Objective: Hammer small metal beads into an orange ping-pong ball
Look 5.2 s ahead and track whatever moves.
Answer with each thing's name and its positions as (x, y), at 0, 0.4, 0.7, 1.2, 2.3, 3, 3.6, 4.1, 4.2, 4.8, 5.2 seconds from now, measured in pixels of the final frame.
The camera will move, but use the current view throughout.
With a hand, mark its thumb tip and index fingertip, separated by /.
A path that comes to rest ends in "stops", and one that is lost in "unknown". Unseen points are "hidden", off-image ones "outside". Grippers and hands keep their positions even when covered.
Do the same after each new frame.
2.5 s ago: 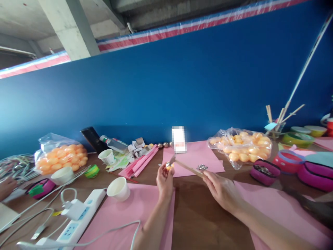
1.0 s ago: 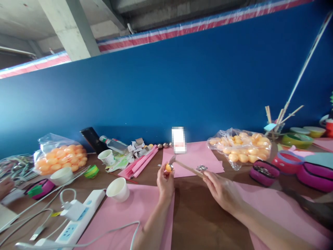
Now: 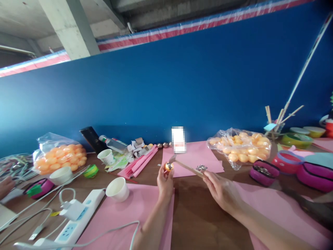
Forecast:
small hammer with light wooden handle: (190, 169) (190, 170) (190, 171) (189, 172) (190, 170) (190, 170) (191, 169) (188, 173) (188, 173) (190, 170) (208, 159)
right hand: (208, 180)/(203, 174) (208, 180)/(203, 173) (207, 180)/(202, 175) (207, 181)/(202, 175) (206, 181)/(202, 175) (207, 180)/(202, 174) (208, 179)/(203, 173) (206, 181)/(201, 176) (207, 181)/(202, 175) (207, 179)/(202, 174) (219, 168)/(215, 162)

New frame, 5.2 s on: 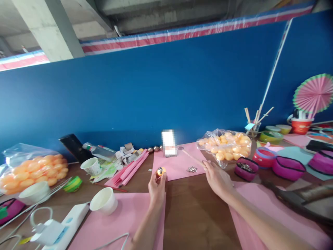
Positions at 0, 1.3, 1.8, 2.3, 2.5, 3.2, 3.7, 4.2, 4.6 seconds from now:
orange ping-pong ball with metal beads: (161, 172) (169, 174) (176, 176) (180, 168) stops
small hammer with light wooden handle: (197, 160) (212, 166) stops
left hand: (165, 173)/(162, 169) (173, 177)/(166, 168) (175, 179)/(169, 168) (171, 177)/(168, 169) (171, 177)/(168, 169) (169, 178)/(169, 170) stops
right hand: (207, 168)/(204, 163) (199, 175)/(192, 171) (197, 179)/(190, 175) (197, 179)/(191, 179) (197, 179)/(192, 179) (170, 207)/(171, 208) (155, 149)/(154, 150) stops

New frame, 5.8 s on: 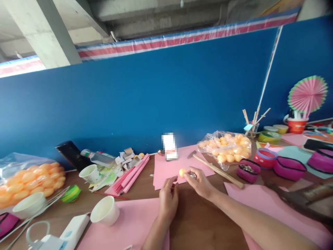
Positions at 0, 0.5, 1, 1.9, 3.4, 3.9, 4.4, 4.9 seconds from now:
pair of silver bead-covered balls: (193, 175) (185, 185) (180, 182) (180, 178) (179, 182) (180, 183) stops
right hand: (185, 173)/(187, 179) (185, 174)/(179, 180) (184, 177)/(178, 177) (182, 184)/(180, 173) (185, 186)/(180, 175) (184, 187)/(178, 176) (184, 189)/(176, 179) (181, 191)/(177, 178)

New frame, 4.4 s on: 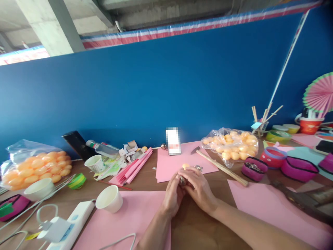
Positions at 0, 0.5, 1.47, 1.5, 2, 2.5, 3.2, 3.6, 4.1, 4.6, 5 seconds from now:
pair of silver bead-covered balls: (183, 181) (182, 179) (182, 175) (182, 175) (183, 174) (185, 173) (182, 173) (182, 174) (180, 175) stops
left hand: (179, 176)/(186, 173) (177, 175)/(184, 171) (178, 176)/(179, 166) (178, 176)/(179, 166) (180, 176)/(185, 172) (179, 176)/(184, 171) (181, 176)/(181, 167) (179, 177)/(180, 166) (180, 177)/(181, 168) (180, 177)/(184, 171) (177, 177)/(176, 166)
right hand: (188, 183)/(180, 173) (184, 185)/(181, 172) (186, 180)/(182, 167) (186, 180)/(182, 168) (188, 176)/(182, 166) (188, 175)/(183, 167) (189, 176)/(183, 167) (188, 178)/(183, 168) (186, 181)/(183, 168) (185, 184)/(181, 175) (187, 183)/(182, 172)

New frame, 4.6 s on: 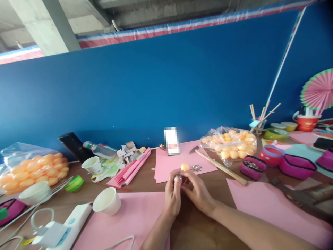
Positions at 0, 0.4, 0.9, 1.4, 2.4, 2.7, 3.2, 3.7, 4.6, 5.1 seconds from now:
pair of silver bead-covered balls: (178, 178) (179, 177) (179, 178) (181, 176) (182, 174) (181, 174) (181, 176) (181, 178) (174, 180) (170, 185)
left hand: (179, 178)/(182, 171) (176, 177)/(174, 166) (179, 178)/(182, 169) (180, 179)/(175, 166) (183, 179)/(180, 168) (178, 176)/(176, 165) (177, 176)/(181, 168) (176, 175)/(181, 170) (170, 173)/(175, 174) (167, 172)/(170, 180)
right hand: (184, 184)/(180, 175) (185, 183)/(181, 173) (184, 183)/(180, 172) (187, 181)/(181, 171) (187, 180)/(183, 169) (186, 179)/(183, 168) (183, 181)/(181, 170) stops

